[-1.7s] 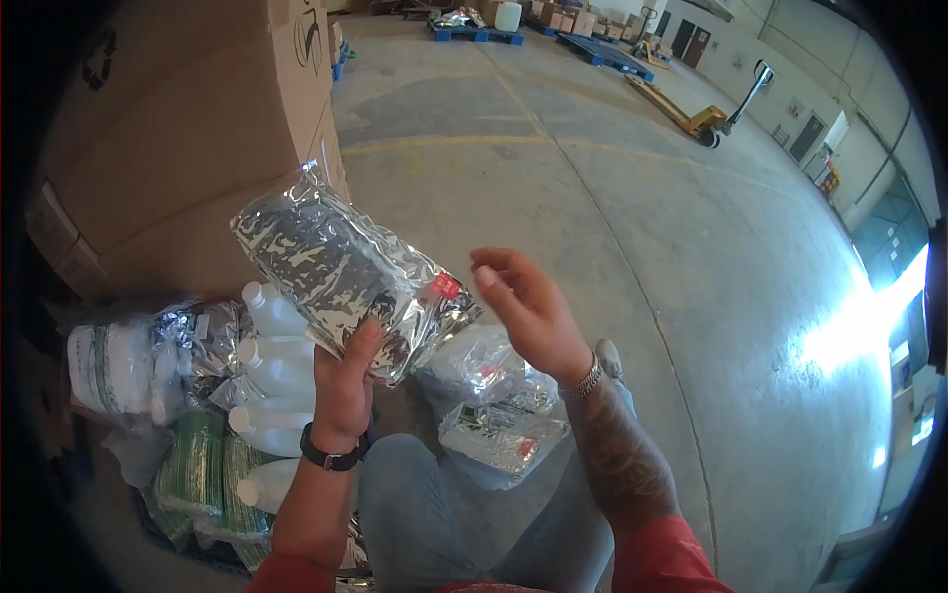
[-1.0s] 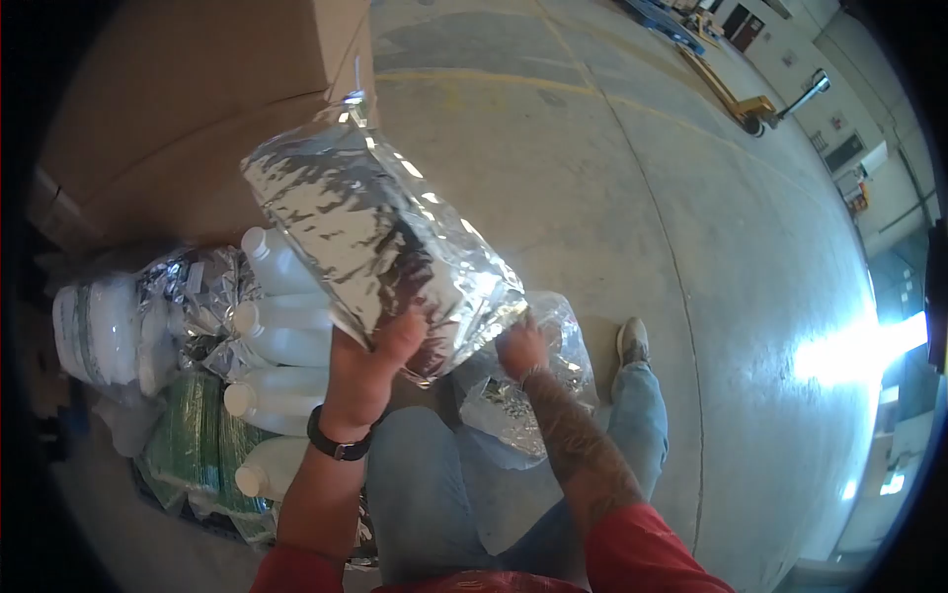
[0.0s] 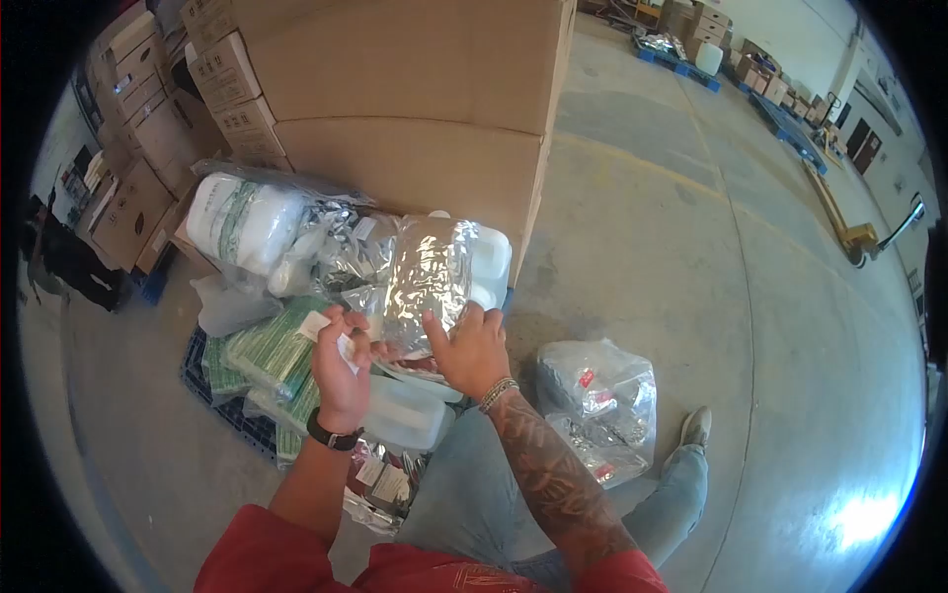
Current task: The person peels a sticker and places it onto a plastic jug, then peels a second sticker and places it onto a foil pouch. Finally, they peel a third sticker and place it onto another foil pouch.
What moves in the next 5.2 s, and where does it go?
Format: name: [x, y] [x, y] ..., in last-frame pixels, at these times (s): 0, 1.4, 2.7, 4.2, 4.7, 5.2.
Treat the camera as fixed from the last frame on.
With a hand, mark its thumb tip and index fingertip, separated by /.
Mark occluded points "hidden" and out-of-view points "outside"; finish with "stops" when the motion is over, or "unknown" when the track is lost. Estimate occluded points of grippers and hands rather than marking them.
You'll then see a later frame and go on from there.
stack of white labels on yellow backing: [329, 335] [598, 369] [601, 391] [569, 349] [590, 374] [602, 376]
white label sticker: hidden hidden hidden [643, 278] [418, 250] [419, 251]
yellow backing paper: hidden hidden hidden [613, 347] [627, 388] [639, 387]
left hand: [334, 316]/[344, 304] [611, 377]/[622, 365] [601, 394]/[627, 383] [593, 348]/[594, 347] [611, 380]/[611, 389] [618, 381]/[617, 388]
right hand: [421, 319]/[468, 295] [633, 381]/[643, 369] [639, 402]/[668, 405] [665, 306]/[672, 293] [435, 251]/[450, 239] [449, 252]/[459, 226]

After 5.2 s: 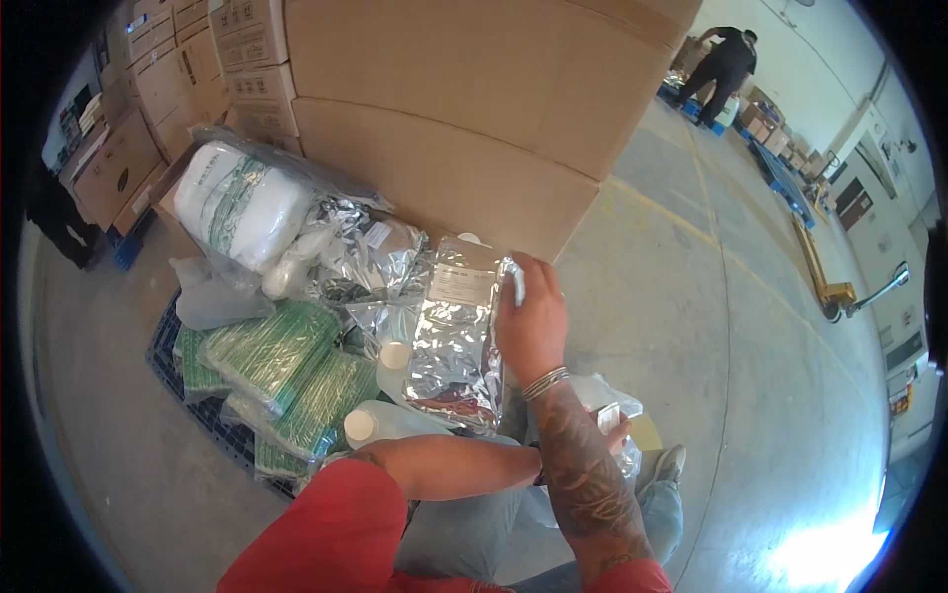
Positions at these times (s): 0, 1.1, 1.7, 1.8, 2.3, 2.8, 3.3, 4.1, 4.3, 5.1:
silver foil pouch: [459, 329] [417, 299] stops
silver foil pouch: hidden hidden hidden hidden hidden hidden [592, 451] [590, 453] [672, 447] [648, 367]
stack of white labels on yellow backing: [609, 420] [598, 383] [601, 394] [598, 393] [602, 395] [601, 395] [598, 399] [594, 382] [600, 386] [605, 382]
red sticker: hidden hidden hidden hidden hidden hidden [602, 442] [604, 445] [693, 435] [681, 412]
clear plastic bag of foil pouches: [600, 430] [600, 430] [600, 430] [600, 430] [611, 447] [608, 454] [626, 458] [648, 436] [628, 463] [628, 463]
yellow backing paper: [643, 433] [639, 394] hidden hidden hidden hidden hidden hidden [619, 441] [619, 441]
left hand: [625, 426]/[621, 431] [618, 387]/[617, 392] [624, 390]/[621, 386] [621, 387]/[619, 384] [621, 391]/[619, 388] [622, 390]/[620, 387] [619, 394]/[615, 394] [616, 385]/[610, 384] [626, 392]/[617, 395] [636, 391]/[632, 382]
right hand: [496, 291]/[508, 264] [573, 314]/[642, 276] [565, 468]/[568, 470] [559, 464]/[561, 466] [552, 446]/[595, 432] [533, 473]/[574, 454] [599, 446]/[608, 442] [615, 451]/[621, 450] [696, 446]/[703, 449] [669, 434]/[677, 423]

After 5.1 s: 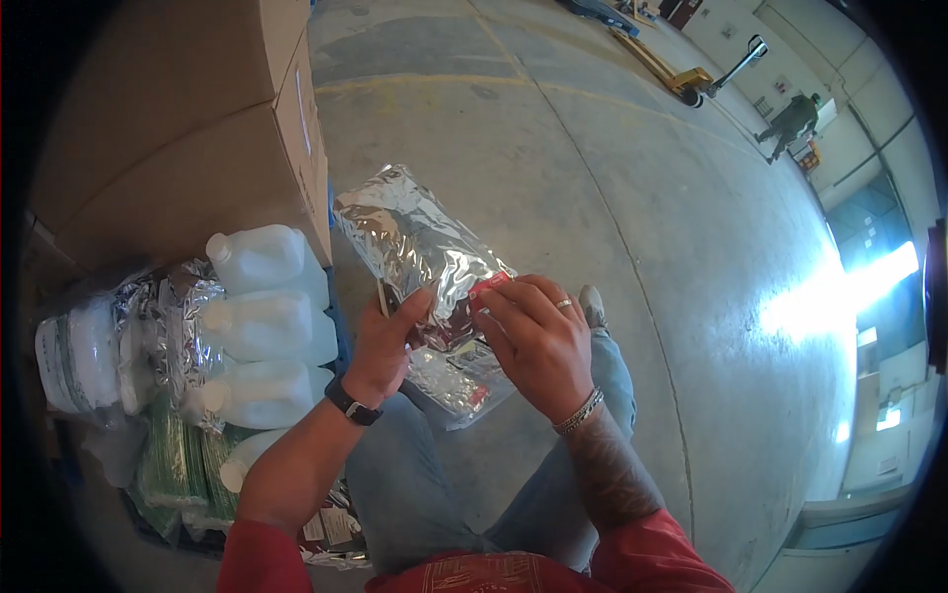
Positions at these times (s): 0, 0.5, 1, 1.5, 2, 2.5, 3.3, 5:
silver foil pouch: [418, 255] [406, 261] [413, 260] [394, 251] [391, 244] [384, 248] [400, 247] [393, 212]
stack of white labels on yellow backing: [384, 299] [379, 299] [375, 297] [372, 298] [362, 288] [368, 294] [370, 293] [359, 290]
red sticker: [490, 285] [481, 280] [479, 280] [471, 276] [464, 272] hidden hidden hidden
left hand: [423, 290]/[425, 278] [422, 288]/[424, 283] [417, 284]/[420, 275] [420, 288]/[413, 277] [404, 276]/[403, 265] [414, 284]/[408, 276] [418, 287]/[409, 275] [416, 296]/[390, 252]
right hand: [493, 320]/[492, 302] [488, 313]/[479, 294] [492, 300]/[488, 283] [471, 304]/[478, 293] [492, 295]/[491, 275] [470, 298]/[470, 286] [482, 304]/[476, 291] [473, 290]/[476, 271]

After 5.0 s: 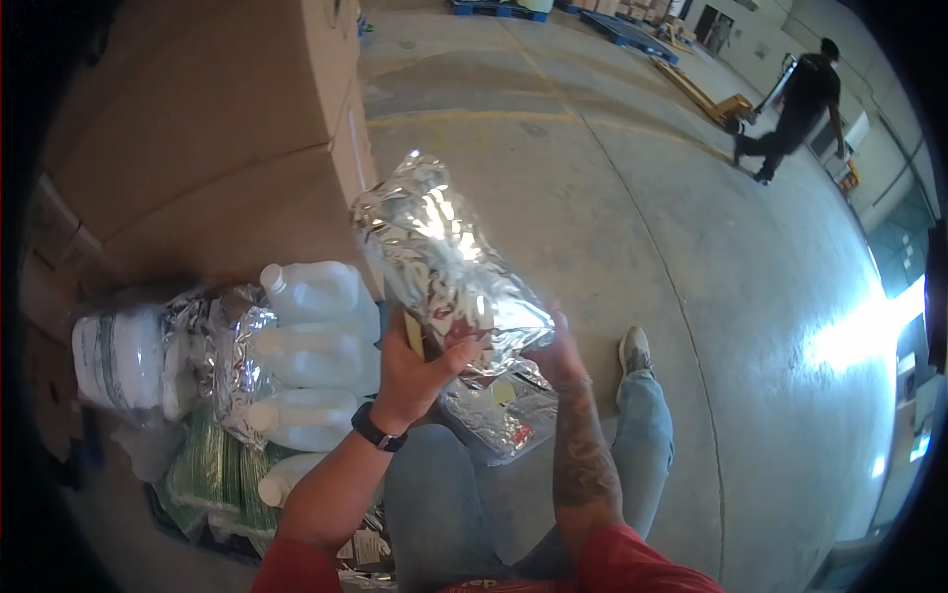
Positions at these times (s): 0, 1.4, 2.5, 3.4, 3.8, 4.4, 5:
silver foil pouch: [449, 267] [289, 318] stops
stack of white labels on yellow backing: [413, 334] [448, 341] [464, 372] [465, 377] [465, 378] [466, 384] [469, 385]
left hand: [467, 343]/[444, 299] [474, 337]/[482, 328] [481, 375]/[491, 357] [480, 379]/[491, 364] stops
right hand: [522, 333]/[525, 313] [497, 332]/[498, 313] [512, 369]/[536, 368] [513, 375]/[543, 377] [513, 375]/[544, 376] [515, 383]/[531, 384] [513, 379]/[547, 387]

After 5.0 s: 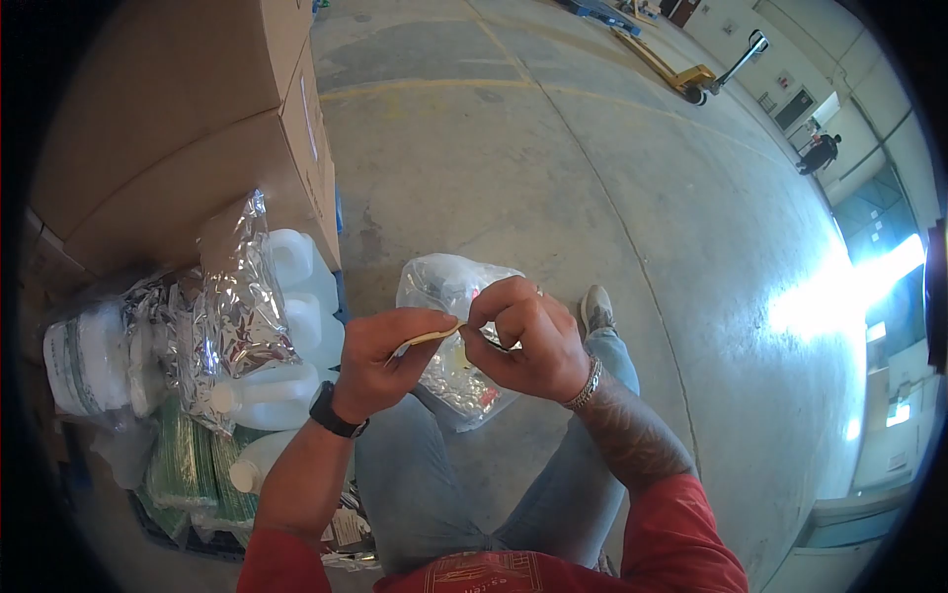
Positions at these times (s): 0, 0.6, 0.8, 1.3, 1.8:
stack of white labels on yellow backing: [425, 338] [422, 343] [428, 347] [406, 327] [335, 278]
white label sticker: hidden hidden hidden [477, 335] [466, 244]
left hand: [437, 338]/[449, 320] [439, 338]/[448, 316] [443, 344]/[451, 318] [445, 332]/[451, 317] [359, 260]/[367, 257]
right hand: [471, 329]/[506, 334] [474, 322]/[503, 337] [477, 327]/[500, 337] [468, 329]/[485, 332] [478, 256]/[482, 236]

